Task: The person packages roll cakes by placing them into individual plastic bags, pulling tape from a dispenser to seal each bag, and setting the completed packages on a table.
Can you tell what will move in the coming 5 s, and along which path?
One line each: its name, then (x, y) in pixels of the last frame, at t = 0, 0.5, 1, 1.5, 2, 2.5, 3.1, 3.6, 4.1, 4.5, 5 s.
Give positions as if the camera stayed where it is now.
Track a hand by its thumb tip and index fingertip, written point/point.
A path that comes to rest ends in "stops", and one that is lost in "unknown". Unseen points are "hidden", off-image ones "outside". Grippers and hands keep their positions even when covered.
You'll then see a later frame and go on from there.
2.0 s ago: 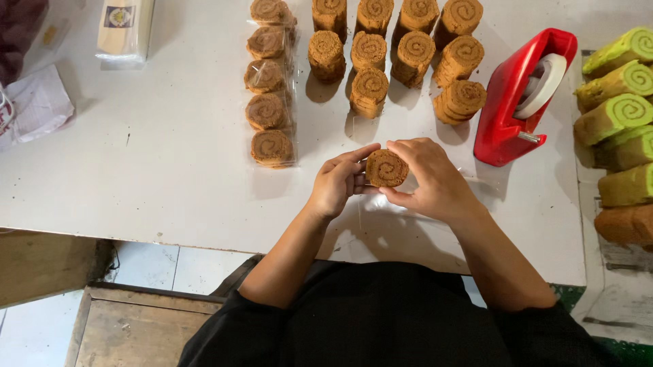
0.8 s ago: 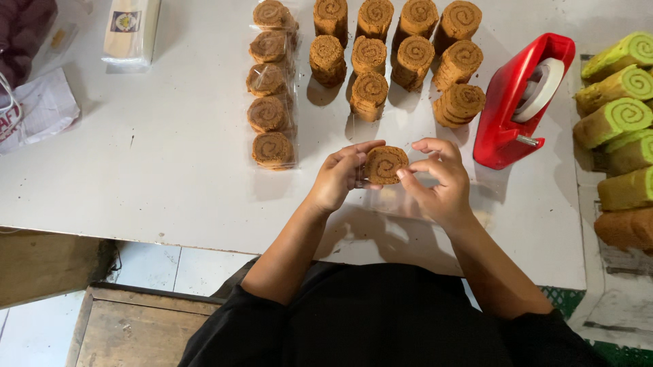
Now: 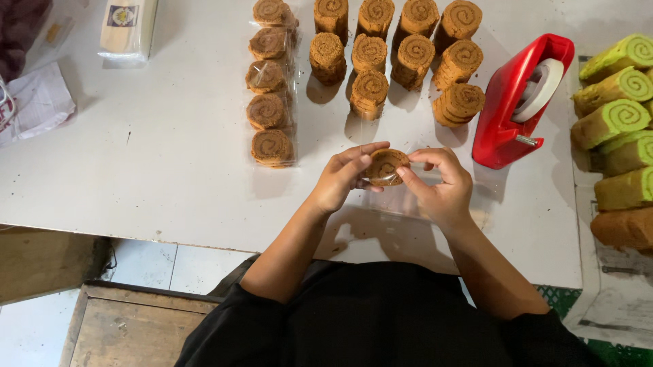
brown roll cake slice: (387, 167) (387, 168) (393, 178) (391, 179) (390, 178) (391, 175) (392, 167) (396, 168) (407, 163) (427, 170) (423, 169)
clear plastic bag: (387, 170) (389, 168) (399, 168) (394, 178) (392, 178) (392, 175) (399, 165) (401, 166) (414, 163) (433, 171) (429, 170)
left hand: (367, 155)/(385, 144) (384, 166)/(386, 146) (389, 173)/(392, 156) (389, 172)/(391, 164) (391, 172)/(391, 162) (386, 164)/(392, 157) (384, 170)/(385, 145) (392, 173)/(390, 146) (403, 170)/(396, 153) (422, 174)/(417, 160) (418, 173)/(413, 159)
right hand: (397, 168)/(409, 165) (396, 170)/(421, 145) (413, 140)/(416, 132) (406, 184)/(404, 187) (396, 196)/(402, 185) (401, 188)/(402, 187) (401, 186)/(404, 177) (407, 177)/(408, 178) (449, 165)/(450, 166) (531, 131)/(536, 133) (517, 157)/(516, 165)

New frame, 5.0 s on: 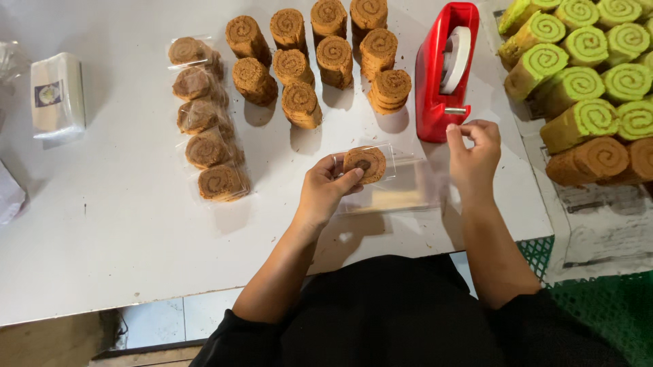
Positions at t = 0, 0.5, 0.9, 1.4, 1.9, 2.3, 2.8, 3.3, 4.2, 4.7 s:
brown roll cake slice: (365, 164) (355, 158) (348, 157) (345, 158) (344, 160) (332, 167) (276, 202) (239, 211) stops
clear plastic bag: (371, 163) (361, 156) (351, 156) (348, 156) (348, 157) (339, 165) (279, 200) (242, 211) stops
clear plastic bag: hidden hidden hidden hidden hidden hidden hidden hidden (368, 177) (337, 157)
left hand: (360, 170)/(355, 156) (347, 167)/(340, 154) (342, 170)/(332, 155) (339, 171)/(330, 157) (332, 167)/(329, 160) (325, 174)/(322, 165) (262, 212)/(257, 199) (226, 223)/(202, 211) (359, 181)/(341, 166) (318, 159)/(321, 142)
right hand: (452, 128)/(454, 135) (373, 181)/(374, 184) (355, 176)/(355, 183) (356, 177)/(356, 185) (351, 176)/(360, 172) (371, 151)/(367, 155) (293, 198)/(295, 197) (251, 214)/(257, 216) (371, 162)/(369, 153) (337, 113)/(341, 114)

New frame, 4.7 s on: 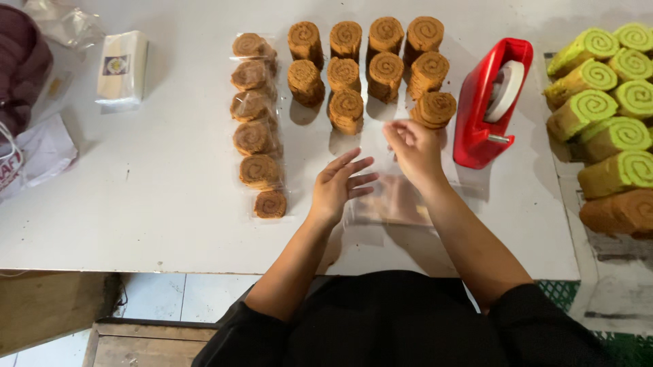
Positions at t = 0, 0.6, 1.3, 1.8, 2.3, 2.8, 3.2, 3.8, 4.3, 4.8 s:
brown roll cake slice: (346, 105) (346, 105) (345, 105) (366, 139) (366, 166) (373, 176) (378, 177) (376, 174) (375, 171) (373, 180)
clear plastic bag: (375, 168) (372, 169) (350, 178) (347, 172) (356, 161) (373, 165) (376, 173) (380, 170) (367, 173) (362, 164)
left hand: (358, 167)/(362, 152) (363, 184)/(359, 160) (341, 163)/(345, 161) (336, 157)/(352, 143) (339, 152)/(363, 143) (355, 165)/(373, 153) (360, 163)/(377, 153) (358, 157)/(377, 153) (344, 150)/(372, 148) (338, 143)/(370, 143)
right hand: (384, 127)/(386, 129) (354, 117)/(369, 98) (335, 123)/(347, 86) (364, 154)/(368, 101) (365, 183)/(356, 137) (383, 137)/(382, 134) (384, 166)/(383, 160) (380, 183)/(385, 163) (362, 193)/(382, 143) (366, 202)/(384, 154)

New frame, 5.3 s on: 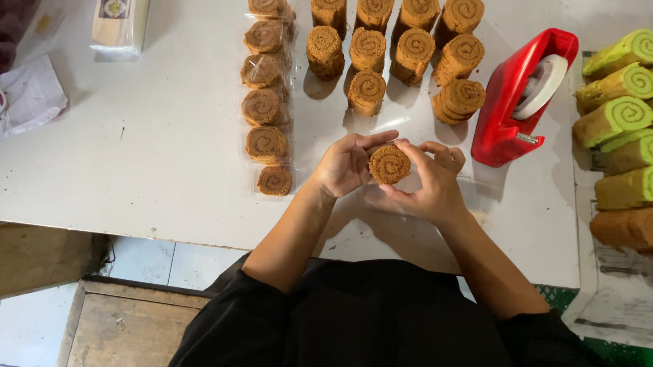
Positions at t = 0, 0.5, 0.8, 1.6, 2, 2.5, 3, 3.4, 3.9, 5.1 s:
brown roll cake slice: (389, 164) (391, 162) (391, 160) (387, 168) (389, 170) (392, 161) (394, 167) (395, 168) (397, 169) (404, 162)
clear plastic bag: (382, 151) (382, 151) (382, 169) (387, 170) (389, 172) (397, 161) (396, 165) (396, 167) (398, 169) (406, 160)
left hand: (365, 139)/(392, 133) (370, 138)/(398, 135) (374, 139)/(399, 135) (379, 162)/(400, 148) (381, 156)/(401, 147) (385, 160)/(397, 136) (391, 169)/(407, 140) (384, 164)/(407, 143) (390, 172)/(408, 146) (407, 172)/(402, 143)
right hand: (384, 183)/(403, 143) (383, 183)/(401, 143) (386, 179)/(403, 141) (404, 172)/(397, 168) (407, 181)/(396, 175) (402, 198)/(396, 195) (407, 175)/(415, 178) (408, 167)/(420, 175) (407, 167)/(426, 173) (419, 162)/(437, 142)

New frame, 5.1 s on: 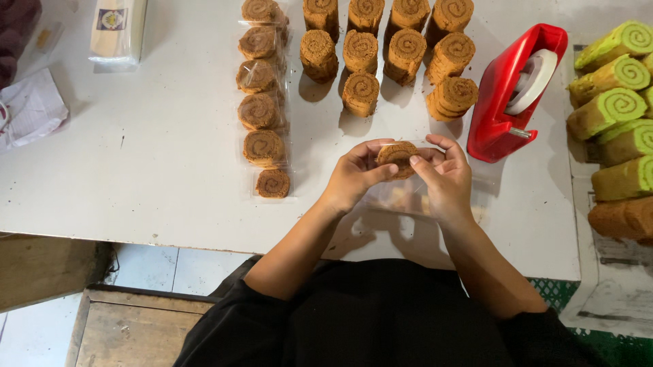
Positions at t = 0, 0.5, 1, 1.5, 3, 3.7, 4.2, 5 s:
brown roll cake slice: (398, 159) (410, 164) (414, 165) (410, 163) (395, 159) (394, 164) (387, 159) (308, 115)
clear plastic bag: (400, 157) (416, 162) (420, 164) (416, 163) (395, 162) (400, 166) (391, 162) (305, 115)
left hand: (401, 168)/(395, 141) (409, 166)/(404, 145) (412, 166)/(407, 146) (409, 164)/(403, 143) (406, 172)/(400, 149) (396, 167)/(390, 144) (389, 163)/(382, 142) (333, 160)/(335, 152)
right hand: (412, 159)/(430, 138) (533, 133)/(546, 129) (522, 132)/(522, 138) (477, 160)/(478, 162) (396, 160)/(407, 142) (431, 152)/(449, 141) (393, 164)/(397, 148) (312, 110)/(326, 96)

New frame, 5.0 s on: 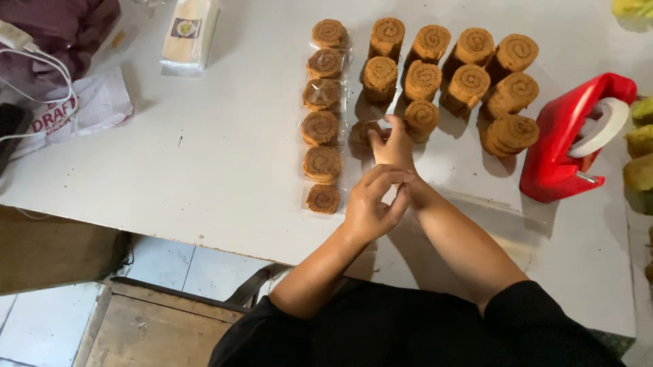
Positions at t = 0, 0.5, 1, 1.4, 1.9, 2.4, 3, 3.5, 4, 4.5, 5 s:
brown roll cake slice: (422, 116) (422, 116) (422, 116) (422, 116) (422, 116) (420, 115) (434, 113) (444, 109) (427, 173) (424, 180) (432, 188)
clear plastic bag: hidden hidden (436, 202) (445, 199) (427, 173) (394, 178) (399, 180) (395, 180) (414, 180) (427, 182) (435, 190)
left hand: (407, 184)/(412, 176) (397, 184)/(401, 177) (427, 208)/(430, 196) (422, 207)/(422, 184) (417, 184)/(423, 173) (391, 172)/(402, 159) (394, 179)/(398, 143) (386, 165)/(397, 144) (390, 156)/(422, 148) (420, 178)/(429, 154) (425, 183)/(439, 166)
right hand: (370, 131)/(385, 119) (363, 147)/(383, 130) (443, 206)/(448, 195) (466, 205)/(468, 196) (446, 131)/(457, 114) (414, 132)/(437, 98) (426, 127)/(457, 93) (442, 123)/(470, 94) (430, 196)/(448, 139) (445, 173)/(461, 124) (452, 186)/(451, 181)

